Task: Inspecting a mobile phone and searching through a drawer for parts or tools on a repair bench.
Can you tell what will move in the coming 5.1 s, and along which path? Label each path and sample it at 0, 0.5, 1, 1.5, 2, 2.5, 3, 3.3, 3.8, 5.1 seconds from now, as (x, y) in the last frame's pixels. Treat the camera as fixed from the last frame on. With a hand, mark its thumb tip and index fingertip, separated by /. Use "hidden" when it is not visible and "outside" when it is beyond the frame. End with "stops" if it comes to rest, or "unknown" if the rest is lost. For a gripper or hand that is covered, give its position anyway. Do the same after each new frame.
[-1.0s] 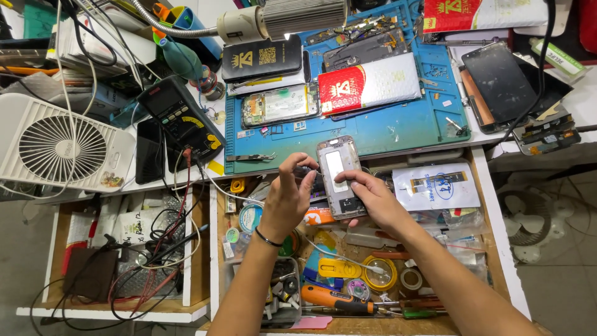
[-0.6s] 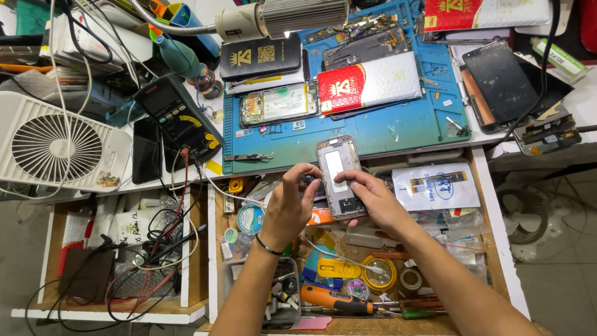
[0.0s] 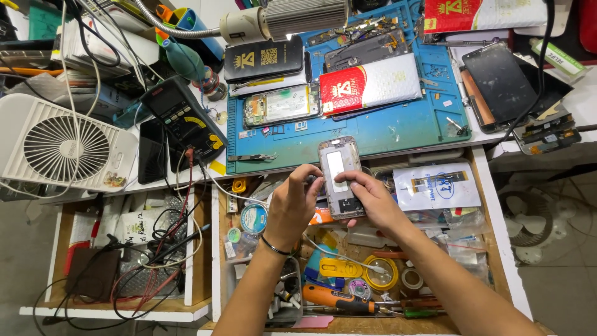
small precision screwdriver: (310, 179) (306, 190) (300, 203) (286, 184) (304, 195) (308, 192) hidden hidden hidden hidden
left hand: (322, 182)/(314, 173) (314, 192)/(309, 191) (306, 194)/(301, 202) (290, 178)/(275, 182) (306, 194)/(298, 201) (310, 191)/(304, 199) (299, 189)/(308, 191) (303, 187)/(319, 181) (308, 184)/(326, 179) (311, 182)/(317, 180)
right hand: (354, 184)/(336, 179) (335, 197)/(329, 179) (337, 197)/(328, 171) (336, 197)/(328, 169) (335, 196)/(328, 169) (337, 195)/(328, 169) (335, 198)/(329, 169) (334, 197)/(330, 171) (334, 197)/(332, 173) (340, 197)/(330, 171)

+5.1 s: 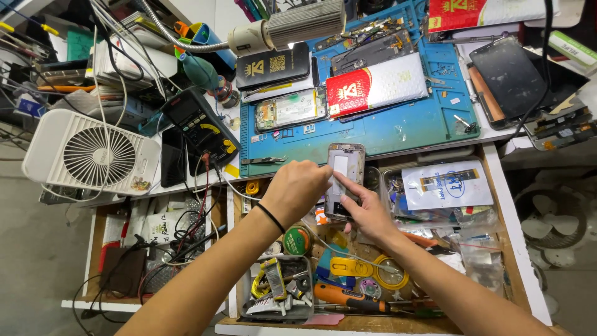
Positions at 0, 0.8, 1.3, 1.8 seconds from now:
silver phone frame with white label: (345, 180) (360, 169) (385, 145) (384, 135)
small precision screwdriver: hidden (303, 185) (345, 191) (342, 198)
left hand: (316, 182)/(322, 181) (297, 196)/(305, 185) (358, 194)/(341, 157) (345, 174)/(331, 146)
right hand: (344, 197)/(335, 171) (363, 181)/(352, 160) (368, 178)/(385, 134) (385, 157)/(406, 124)

